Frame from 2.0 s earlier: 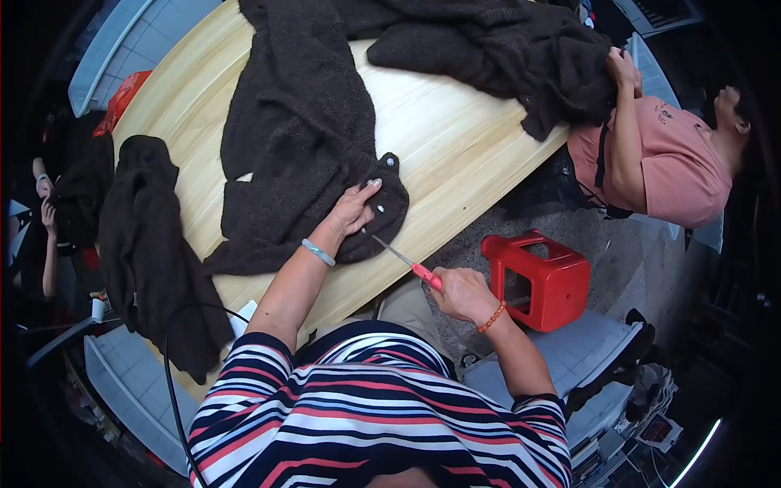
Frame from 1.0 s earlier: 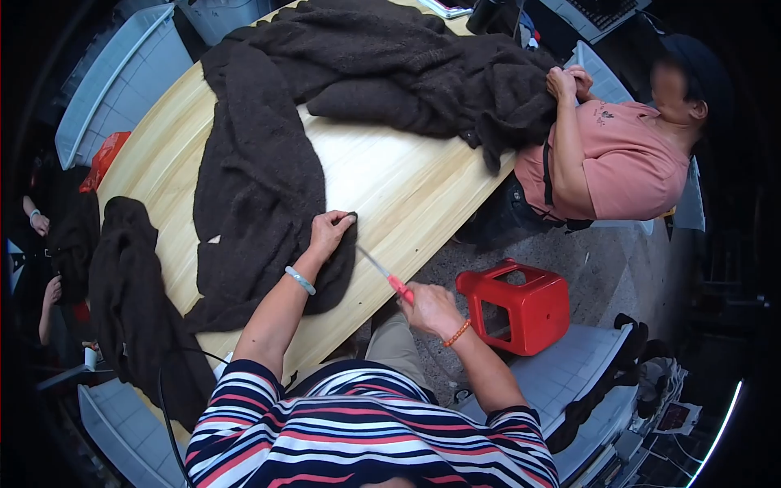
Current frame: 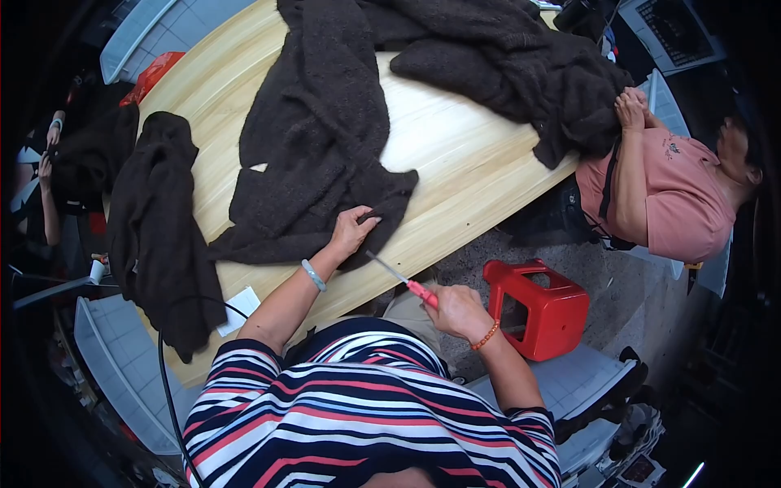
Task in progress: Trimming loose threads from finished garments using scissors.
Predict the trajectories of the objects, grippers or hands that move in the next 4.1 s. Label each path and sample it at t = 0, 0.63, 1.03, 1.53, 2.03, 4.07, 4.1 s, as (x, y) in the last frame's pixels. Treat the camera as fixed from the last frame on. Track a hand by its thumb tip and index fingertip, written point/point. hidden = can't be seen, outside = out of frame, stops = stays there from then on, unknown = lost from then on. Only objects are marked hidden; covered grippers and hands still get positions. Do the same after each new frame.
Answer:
red-handled thread trimming tool: (411, 284) (430, 277) (421, 279) (422, 281) (446, 261) (368, 188) (365, 184)
dark brown buttoned cardigan: (317, 146) (317, 151) (314, 155) (317, 148) (308, 163) (319, 171) (319, 171)
left hand: (377, 217)/(376, 215) (364, 228)/(364, 215) (365, 234)/(363, 225) (371, 245)/(372, 239) (310, 203)/(311, 206) (378, 218)/(376, 191) (378, 218)/(376, 191)
right hand: (429, 301)/(436, 296) (443, 292)/(450, 288) (435, 296)/(441, 293) (438, 297)/(442, 294) (456, 275)/(462, 271) (387, 206)/(398, 205) (380, 199)/(391, 197)

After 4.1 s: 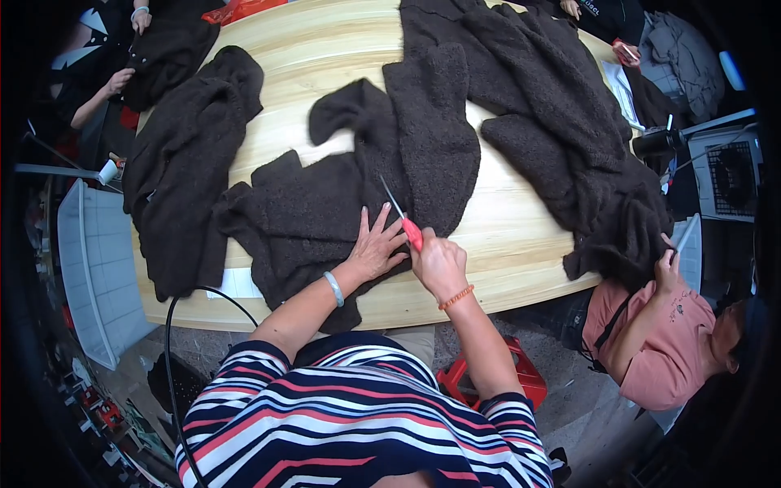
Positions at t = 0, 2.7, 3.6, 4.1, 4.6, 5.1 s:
red-handled thread trimming tool: (408, 226) (518, 315) (518, 317) (517, 326) (465, 322) (410, 282)
right hand: (415, 246)/(425, 249) (510, 335)/(519, 336) (508, 341)/(520, 335) (509, 348)/(515, 350) (462, 338)/(473, 335) (418, 300)/(429, 302)

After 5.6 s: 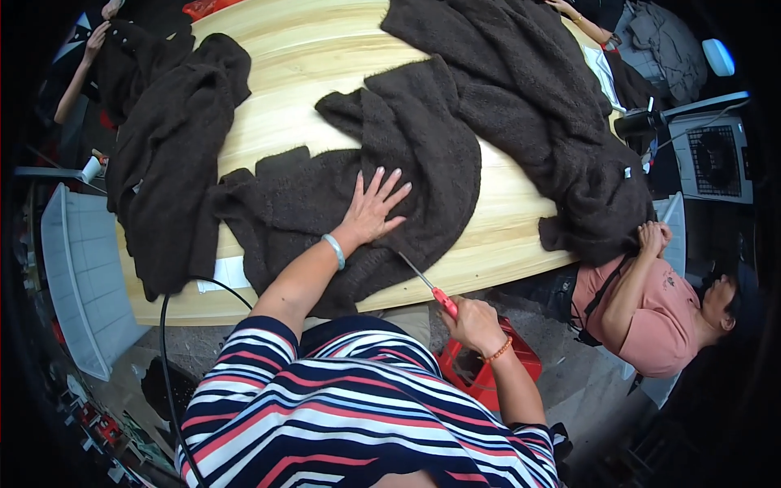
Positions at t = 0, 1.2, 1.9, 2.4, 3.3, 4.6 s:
red-handled thread trimming tool: (438, 294) (434, 278) (448, 293) (445, 304) hidden (615, 206)
dark brown buttoned cardigan: (366, 189) (366, 189) (366, 189) (386, 171) (623, 265) (592, 195)
left hand: (401, 219)/(409, 185) (390, 246)/(399, 218) (360, 283)/(376, 260) (387, 231)/(401, 224) (645, 295)/(654, 265) (441, 165)/(466, 128)
right hand: (442, 312)/(453, 311) (436, 295)/(446, 290) (447, 309)/(456, 305) (443, 322)/(451, 317) (540, 269)/(553, 242) (608, 206)/(611, 211)

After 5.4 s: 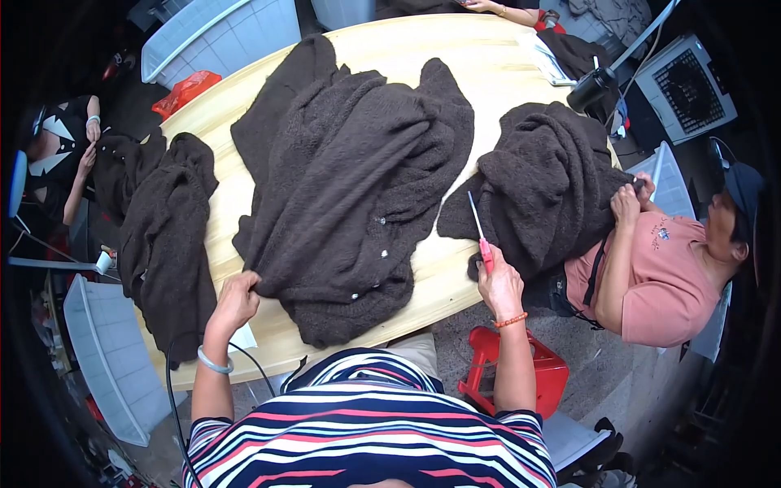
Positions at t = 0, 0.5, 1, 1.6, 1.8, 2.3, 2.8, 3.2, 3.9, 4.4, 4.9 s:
red-handled thread trimming tool: (483, 244) (465, 265) (464, 273) (442, 288) (435, 296) (392, 282) (391, 290) (392, 338) (383, 366) (405, 322) (385, 317)
dark brown buttoned cardigan: (342, 201) (334, 199) (330, 205) (323, 210) (332, 212) stops
left hand: (254, 294)/(257, 283) (371, 188)/(364, 158) (294, 179)/(283, 161) (359, 346)/(362, 324) (370, 258)/(373, 228) (356, 252)/(363, 231) (354, 253)/(360, 234) (343, 284)/(350, 261) (327, 322)/(332, 315) (356, 236)/(356, 225) (341, 244)/(339, 236)
right hand: (482, 262)/(489, 244) (464, 284)/(471, 264) (465, 292)/(470, 272) (448, 304)/(450, 282) (440, 316)/(444, 290) (399, 302)/(410, 295) (399, 307)/(411, 304) (402, 353)/(412, 349) (396, 381)/(401, 370) (411, 339)/(418, 330) (396, 334)/(407, 327)

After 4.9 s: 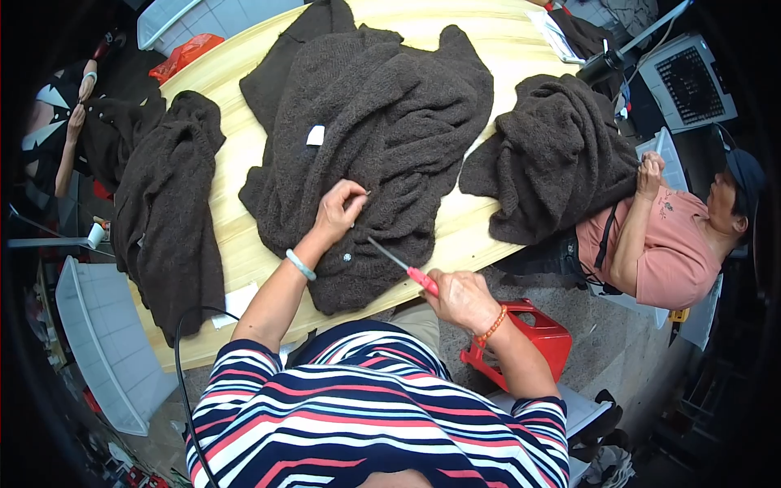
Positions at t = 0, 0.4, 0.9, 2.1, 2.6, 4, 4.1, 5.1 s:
red-handled thread trimming tool: (414, 273) (399, 314) (411, 288) (427, 274) (442, 263) (419, 272) (418, 270) (416, 251)
dark brown buttoned cardigan: (354, 165) (350, 164) (348, 159) (295, 116) (285, 111) (313, 141) (310, 140) (309, 129)
left hand: (363, 200)/(361, 192) (337, 271)/(347, 248) (346, 247)/(333, 222) (279, 192)/(264, 172) (273, 118)/(287, 116) (356, 198)/(359, 199) (358, 203)/(360, 205) (331, 159)/(320, 150)
right hand: (426, 291)/(436, 283) (411, 327)/(423, 322) (421, 304)/(425, 295) (431, 290)/(438, 281) (444, 279)/(452, 271) (430, 291)/(437, 284) (430, 289)/(437, 283) (428, 268)/(435, 261)

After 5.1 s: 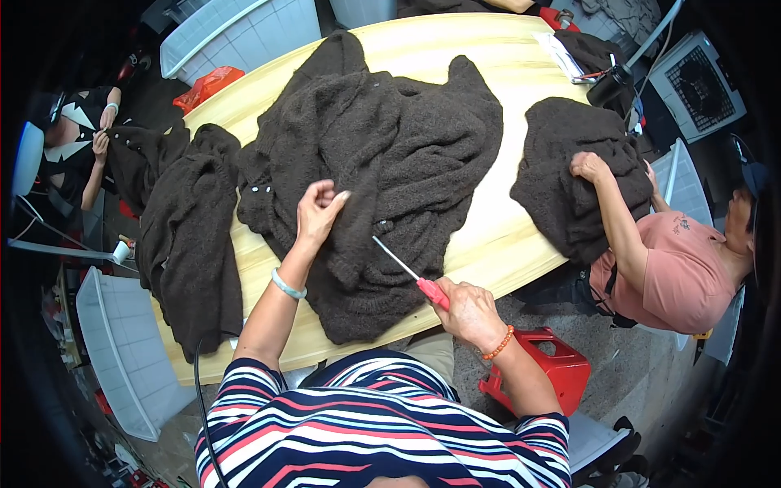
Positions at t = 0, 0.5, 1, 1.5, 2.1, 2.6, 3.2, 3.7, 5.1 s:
red-handled thread trimming tool: (423, 284) (422, 252) (415, 265) (424, 297) (421, 278) (438, 290) (412, 284) (400, 297) (582, 192)
dark brown buttoned cardigan: (323, 165) (325, 153) (327, 158) (311, 180) (307, 178) (315, 175) (307, 148) (302, 167) (578, 150)
left hand: (345, 194)/(334, 184) (360, 185)/(358, 188) (359, 199)/(359, 200) (350, 249)/(345, 244) (344, 200)/(346, 198) (334, 250)/(329, 239) (300, 216)/(289, 209) (321, 247)/(313, 233) (567, 198)/(570, 171)
right hand: (435, 300)/(442, 293) (434, 269)/(444, 263) (427, 280)/(437, 272) (433, 310)/(443, 305) (431, 296)/(439, 288) (444, 307)/(450, 298) (420, 302)/(429, 292) (415, 310)/(422, 300) (575, 188)/(584, 187)

